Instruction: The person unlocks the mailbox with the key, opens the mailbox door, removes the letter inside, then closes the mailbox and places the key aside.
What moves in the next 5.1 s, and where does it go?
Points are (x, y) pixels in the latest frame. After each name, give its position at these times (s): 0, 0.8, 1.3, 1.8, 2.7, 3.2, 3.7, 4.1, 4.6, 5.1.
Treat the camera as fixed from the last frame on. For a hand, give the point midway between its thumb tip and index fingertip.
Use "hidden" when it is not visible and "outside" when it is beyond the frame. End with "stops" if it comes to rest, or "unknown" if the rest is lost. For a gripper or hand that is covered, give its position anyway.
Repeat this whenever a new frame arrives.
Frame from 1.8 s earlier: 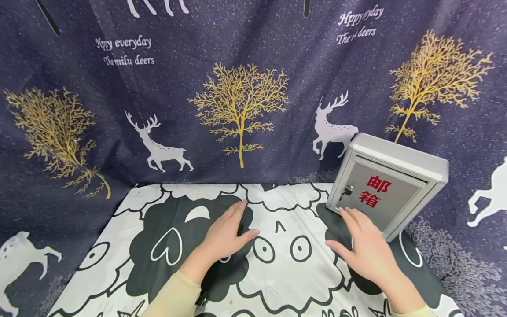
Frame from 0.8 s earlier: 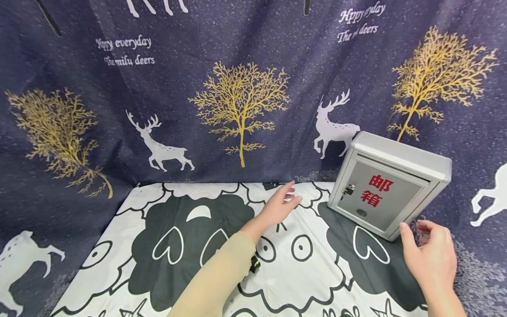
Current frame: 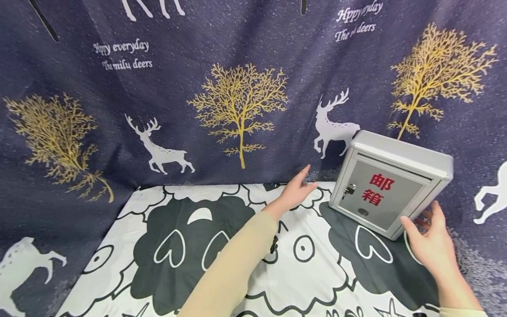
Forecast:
silver metal mailbox with red characters: (387, 182) (387, 182) (387, 183) (387, 183) (360, 183) (329, 180) (303, 178) (284, 178) (266, 178) (265, 177)
left hand: (311, 174) (330, 175) (341, 177) (340, 176) (316, 179) (287, 181) (264, 184) (246, 187) (231, 189) (229, 189)
right hand: (421, 208) (414, 206) (413, 208) (412, 211) (388, 205) (357, 198) (333, 194) (314, 191) (298, 189) (296, 187)

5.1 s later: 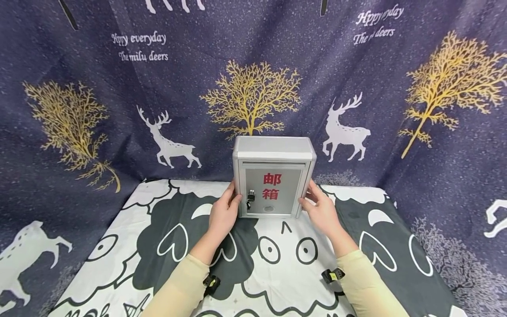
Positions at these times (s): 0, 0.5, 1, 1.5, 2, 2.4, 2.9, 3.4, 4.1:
right hand: (303, 188) (304, 186) (290, 195) (257, 203) (249, 201) stops

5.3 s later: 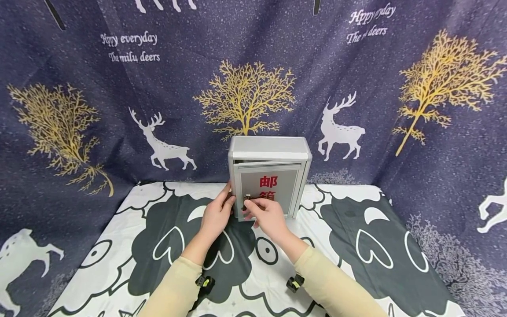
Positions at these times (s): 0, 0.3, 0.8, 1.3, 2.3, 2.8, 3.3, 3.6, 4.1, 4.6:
keys with black heads: (246, 203) (248, 209) (257, 224) (266, 232) (288, 241) (303, 244) (317, 245) (322, 244) stops
right hand: (242, 203) (245, 210) (255, 225) (264, 232) (287, 242) (302, 244) (316, 244) (318, 242) (322, 243) (322, 242)

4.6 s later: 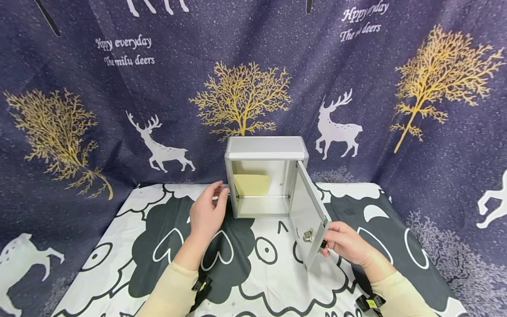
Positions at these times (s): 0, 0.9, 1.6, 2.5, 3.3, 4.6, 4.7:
left hand: (224, 186) (251, 197) (248, 188) (250, 180) (249, 183) (249, 191) (248, 191)

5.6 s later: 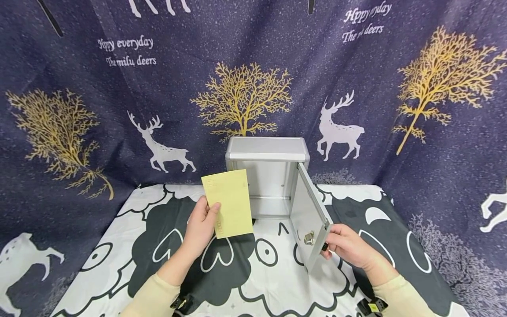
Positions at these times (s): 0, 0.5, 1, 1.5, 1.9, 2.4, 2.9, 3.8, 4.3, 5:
yellow envelope letter: (229, 203) (209, 202) (200, 205) (196, 215) (195, 218) (195, 221) (195, 221) (193, 217) stops
left hand: (219, 202) (199, 201) (188, 204) (184, 212) (182, 212) (179, 214) (180, 208) (217, 189) (226, 186) (230, 188)

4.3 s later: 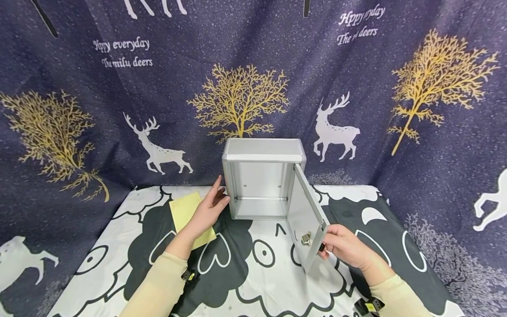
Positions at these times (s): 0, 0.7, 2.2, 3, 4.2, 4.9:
keys with black heads: (322, 246) (322, 246) (291, 246) (266, 237) (247, 218) (244, 209)
right hand: (319, 245) (321, 247) (288, 245) (265, 238) (245, 219) (241, 211)

